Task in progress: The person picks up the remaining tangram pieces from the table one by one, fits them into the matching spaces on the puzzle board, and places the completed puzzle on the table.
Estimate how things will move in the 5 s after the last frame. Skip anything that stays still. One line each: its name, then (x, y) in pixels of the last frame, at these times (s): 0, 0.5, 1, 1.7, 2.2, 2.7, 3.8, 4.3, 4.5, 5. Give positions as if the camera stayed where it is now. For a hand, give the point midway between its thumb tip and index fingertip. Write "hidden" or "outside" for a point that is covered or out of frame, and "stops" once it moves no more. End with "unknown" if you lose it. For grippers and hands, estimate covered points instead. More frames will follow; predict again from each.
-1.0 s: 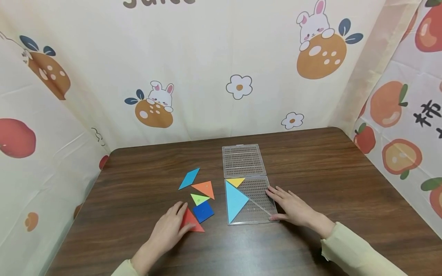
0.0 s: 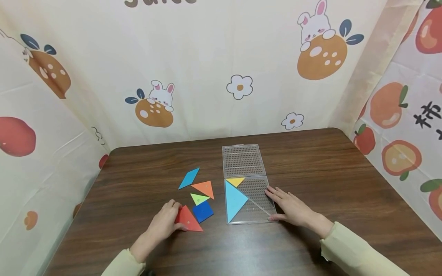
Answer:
large red triangle piece: (185, 222) (185, 221) (185, 221) (184, 223) (184, 226) (185, 223) (188, 216) (179, 213) stops
left hand: (183, 222) (183, 221) (183, 221) (182, 219) (183, 220) (183, 218) (181, 211) (169, 207) stops

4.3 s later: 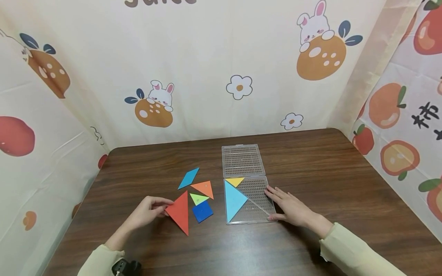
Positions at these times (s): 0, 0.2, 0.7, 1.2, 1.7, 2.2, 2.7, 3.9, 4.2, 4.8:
large red triangle piece: (180, 212) (179, 212) (177, 210) (178, 206) (174, 203) (179, 200) (193, 198) (229, 199) (237, 201) (247, 207)
left hand: (169, 207) (169, 205) (171, 207) (170, 206) (166, 199) (172, 196) (186, 194) (225, 192) (233, 193) (245, 199)

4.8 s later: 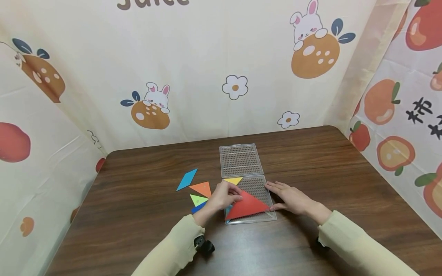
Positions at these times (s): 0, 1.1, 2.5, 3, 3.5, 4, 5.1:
large red triangle piece: (245, 206) (249, 213) stops
left hand: (243, 198) (247, 203) (248, 207) (246, 207) (247, 209) (246, 217) (244, 220)

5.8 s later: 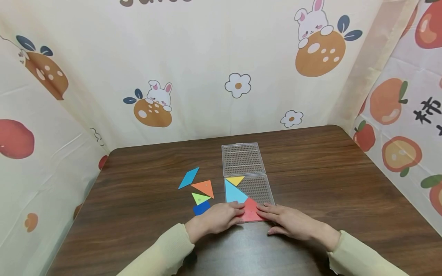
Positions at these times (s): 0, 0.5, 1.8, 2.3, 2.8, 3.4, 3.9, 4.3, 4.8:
blue parallelogram piece: (189, 178) (189, 178) (189, 178) (189, 178) (193, 173) (195, 171) (188, 176) stops
left hand: (246, 218) (241, 216) (204, 193) (196, 187) (191, 182) (191, 181) (191, 181) (192, 182) (189, 180)

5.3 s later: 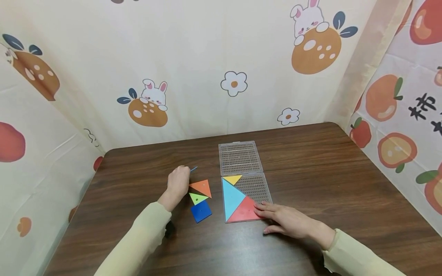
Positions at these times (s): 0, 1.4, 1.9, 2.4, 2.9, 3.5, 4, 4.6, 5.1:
blue parallelogram piece: (191, 170) (212, 176) (223, 177) (228, 177) (235, 179) (248, 182) (258, 189) (263, 194) (264, 198)
left hand: (186, 178) (211, 172) (222, 172) (226, 174) (234, 175) (245, 180) (255, 187) (259, 191) (261, 194)

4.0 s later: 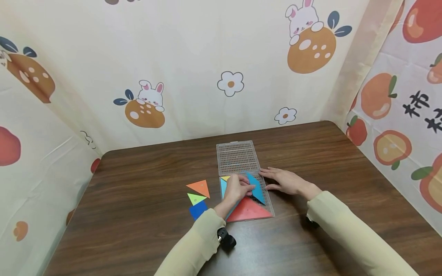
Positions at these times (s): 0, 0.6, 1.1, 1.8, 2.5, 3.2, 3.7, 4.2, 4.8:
blue parallelogram piece: (256, 189) (261, 193) (263, 197) stops
left hand: (253, 186) (257, 190) (259, 194) (260, 197) (260, 190) (265, 206) (266, 211) (267, 210) (260, 202)

